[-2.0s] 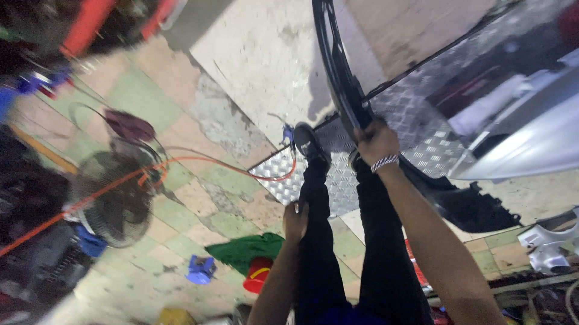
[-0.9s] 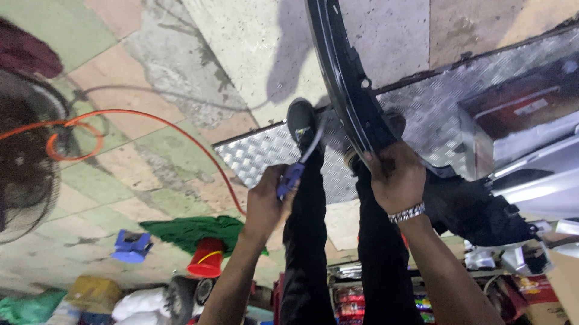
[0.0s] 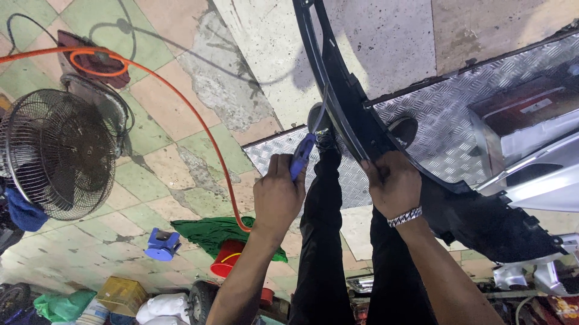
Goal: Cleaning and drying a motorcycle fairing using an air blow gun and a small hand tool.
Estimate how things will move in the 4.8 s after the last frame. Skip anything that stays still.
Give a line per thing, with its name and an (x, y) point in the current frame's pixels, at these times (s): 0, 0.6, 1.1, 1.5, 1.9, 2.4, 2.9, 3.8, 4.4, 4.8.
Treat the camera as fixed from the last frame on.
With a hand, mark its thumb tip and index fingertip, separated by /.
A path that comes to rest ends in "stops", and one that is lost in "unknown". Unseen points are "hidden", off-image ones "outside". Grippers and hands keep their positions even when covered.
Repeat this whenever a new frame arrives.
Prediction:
black motorcycle fairing panel: (385, 149) (381, 161) (382, 166) (384, 170) (384, 172) (387, 176) (384, 172) (448, 146) (452, 165) (445, 168)
blue air blow gun: (303, 153) (274, 126) (266, 116) (253, 93) (239, 88) (235, 77) (214, 68) (490, 298) (502, 276) (545, 306)
orange air hose: (118, 60) (105, 84) (111, 114) (113, 117) (100, 99) (100, 97) (103, 100) (231, 140) (227, 126) (237, 163)
left hand: (306, 167)/(293, 163) (282, 137)/(269, 140) (276, 126)/(265, 133) (262, 107)/(251, 113) (250, 103)/(240, 109) (249, 94)/(239, 104) (230, 84)/(220, 93) (431, 281)/(396, 265) (468, 268)/(430, 246) (503, 291)/(461, 260)
right hand: (366, 160)/(376, 169) (365, 180)/(376, 188) (366, 188)/(379, 196) (367, 195)/(379, 202) (364, 196)/(376, 203) (369, 200)/(378, 207) (367, 205)/(383, 212) (365, 187)/(360, 181) (355, 198)/(357, 196) (352, 205)/(354, 200)

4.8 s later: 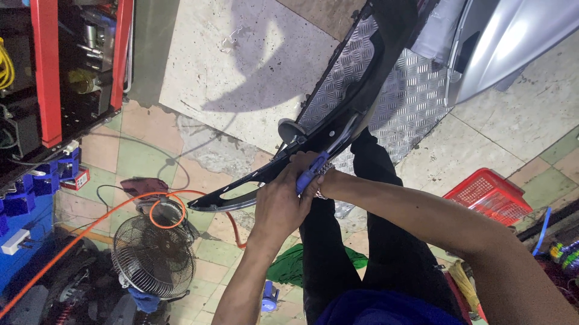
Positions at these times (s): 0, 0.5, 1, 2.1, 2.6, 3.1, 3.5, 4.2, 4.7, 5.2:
black motorcycle fairing panel: (355, 108) (354, 105) (344, 88) (277, 40) (284, 51) (269, 69) (281, 65) (270, 77) (291, 67) (290, 74)
blue air blow gun: (312, 172) (313, 173) (258, 183) (281, 223) (281, 220) (277, 218) (282, 215) (270, 213) (262, 194) (249, 183)
orange air hose: (167, 195) (176, 183) (155, 178) (147, 255) (138, 248) (120, 224) (121, 224) (139, 252) (134, 247) (115, 223)
left hand: (324, 177)/(306, 173) (323, 181)/(303, 180) (270, 189)/(261, 187) (287, 229)/(278, 232) (285, 229)/(277, 233) (281, 226)/(274, 229) (284, 223)/(278, 226) (273, 220)/(266, 222) (268, 199)/(262, 207) (255, 186)/(253, 194)
right hand: (305, 179)/(305, 175) (307, 180)/(306, 174) (286, 160)/(284, 154) (311, 46)/(316, 41) (321, 55)/(327, 53) (302, 67)/(307, 60) (321, 68)/(323, 65) (307, 82)/(312, 78) (336, 80)/(339, 79) (336, 86)/(338, 87)

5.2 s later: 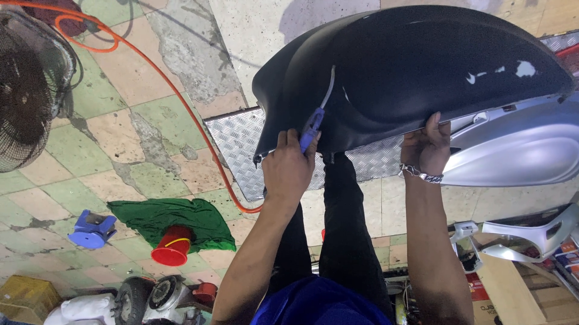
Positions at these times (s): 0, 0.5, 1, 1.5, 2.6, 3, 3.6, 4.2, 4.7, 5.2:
black motorcycle fairing panel: (407, 72) (408, 73) (411, 77) (412, 76) (407, 81) (409, 77) (430, 84) outside outside (454, 195)
blue air blow gun: (311, 129) (315, 112) (285, 120) (331, 175) (296, 176) (252, 182) (201, 258) (113, 313) outside hidden
orange air hose: (100, 27) (94, 36) (89, 72) (103, 86) (96, 76) (97, 100) (0, 135) outside hidden hidden
left hand: (321, 138)/(299, 141) (324, 121)/(301, 124) (294, 133)/(279, 138) (333, 179)/(313, 177) (303, 182)/(287, 185) (262, 188)/(248, 198) (214, 265)/(208, 270) outside outside unknown
right hand: (435, 116)/(432, 117) (432, 118)/(432, 115) (448, 119)/(449, 112) (449, 123)/(452, 113) (469, 123)/(455, 145) (472, 114)/(466, 105) (529, 172)/(520, 153) outside outside outside

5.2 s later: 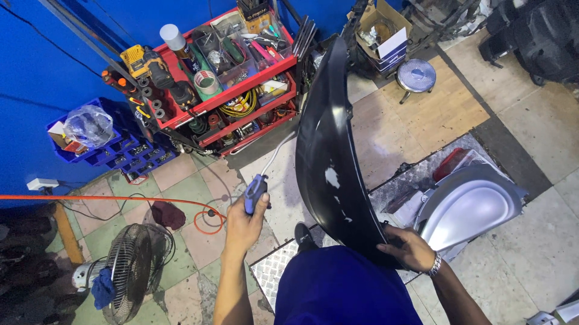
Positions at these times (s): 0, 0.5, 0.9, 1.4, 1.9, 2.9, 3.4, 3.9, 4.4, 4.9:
black motorcycle fairing panel: (327, 162) (327, 162) (317, 170) (317, 172) (319, 173) (315, 177) (317, 175) (341, 164) (373, 142) (363, 162)
blue air blow gun: (255, 192) (271, 182) (273, 169) (277, 160) (279, 158) (277, 149) (266, 147) (277, 158) (278, 187) (266, 218)
orange air hose: (199, 206) (194, 219) (192, 218) (203, 202) (206, 206) (202, 218) (194, 202) (182, 204) (169, 211) (183, 181)
left hand: (268, 199)/(266, 205) (279, 189)/(267, 186) (279, 177)/(264, 176) (284, 171)/(265, 169) (288, 169)/(269, 165) (287, 161)/(267, 160) (274, 155)/(262, 154) (276, 170)/(267, 181) (280, 189)/(270, 191) (264, 217)/(255, 214)
right hand: (378, 246)/(387, 246) (371, 250)/(380, 251) (365, 254)/(373, 252) (364, 256)/(376, 256) (363, 256)/(375, 258) (361, 259)/(371, 259) (369, 257)/(376, 258) (383, 253)/(383, 248) (387, 198)/(397, 202) (379, 181)/(383, 176)

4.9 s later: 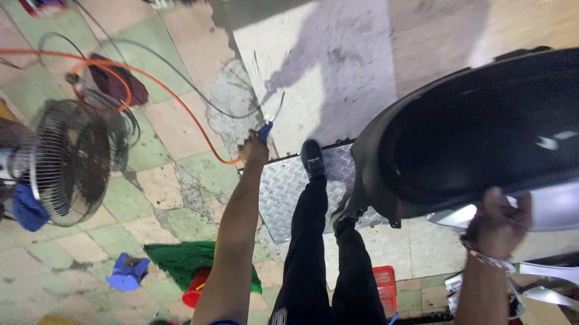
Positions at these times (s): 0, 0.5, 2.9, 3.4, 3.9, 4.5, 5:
black motorcycle fairing panel: (479, 135) (422, 151) hidden (369, 207) (445, 294) outside outside
blue air blow gun: (264, 132) (257, 131) (253, 113) (304, 98) stops
orange air hose: (107, 66) (108, 63) (121, 58) (130, 56) (273, 118) stops
left hand: (262, 139)/(249, 129) (256, 135)/(250, 128) (255, 122)/(247, 125) (255, 131)/(246, 118) (291, 181)/(286, 175) (368, 251)/(358, 245) (445, 241)/(442, 231)
right hand: (490, 190)/(508, 190) (468, 177)/(481, 184) unknown

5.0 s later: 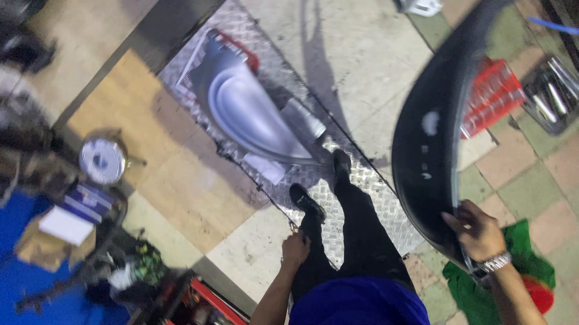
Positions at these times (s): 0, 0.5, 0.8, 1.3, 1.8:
black motorcycle fairing panel: (432, 135) (453, 122) (506, 162) (515, 158) (523, 154)
red plastic basket: (490, 96) (490, 96) (490, 96) (469, 113) (545, 165)
left hand: (307, 237)/(302, 239) (349, 149)/(343, 152) (391, 133)/(385, 133) (438, 115)/(437, 92) (421, 150)/(413, 147)
right hand: (444, 216)/(462, 224) (464, 198)/(471, 198) (494, 234)/(503, 242) unknown

